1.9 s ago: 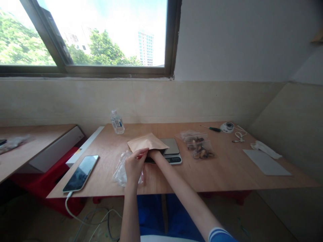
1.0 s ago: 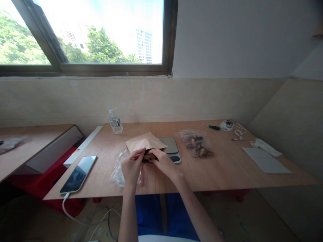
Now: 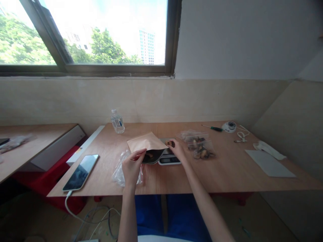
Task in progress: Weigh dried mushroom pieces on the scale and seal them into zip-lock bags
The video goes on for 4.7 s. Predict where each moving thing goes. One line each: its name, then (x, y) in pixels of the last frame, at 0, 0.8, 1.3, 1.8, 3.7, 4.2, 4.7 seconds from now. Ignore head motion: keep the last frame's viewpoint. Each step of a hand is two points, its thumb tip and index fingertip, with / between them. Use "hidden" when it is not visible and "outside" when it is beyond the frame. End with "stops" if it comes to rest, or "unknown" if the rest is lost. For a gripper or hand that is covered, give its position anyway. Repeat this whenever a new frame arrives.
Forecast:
left hand: (145, 153)/(145, 150) (145, 153)/(145, 150) (144, 153)/(145, 150) (144, 153)/(146, 150) (141, 144)/(142, 143) (142, 147)/(142, 145) (142, 147)/(142, 145)
right hand: (168, 145)/(168, 142) (174, 144)/(172, 141) (171, 140)/(167, 138) (161, 156)/(151, 160) (146, 151)/(141, 151) unknown

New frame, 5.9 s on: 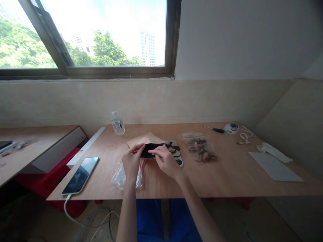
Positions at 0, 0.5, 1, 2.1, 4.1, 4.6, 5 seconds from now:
left hand: (144, 146)/(144, 144) (145, 151)/(145, 149) (144, 151)/(144, 149) (138, 150)/(137, 148) (141, 156)/(141, 153) stops

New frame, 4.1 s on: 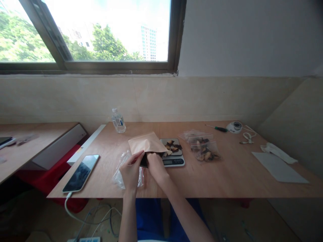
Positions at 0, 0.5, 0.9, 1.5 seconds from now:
right hand: (148, 155)/(143, 155) (177, 154)/(176, 152) (176, 151)/(175, 152) (178, 152)/(175, 149)

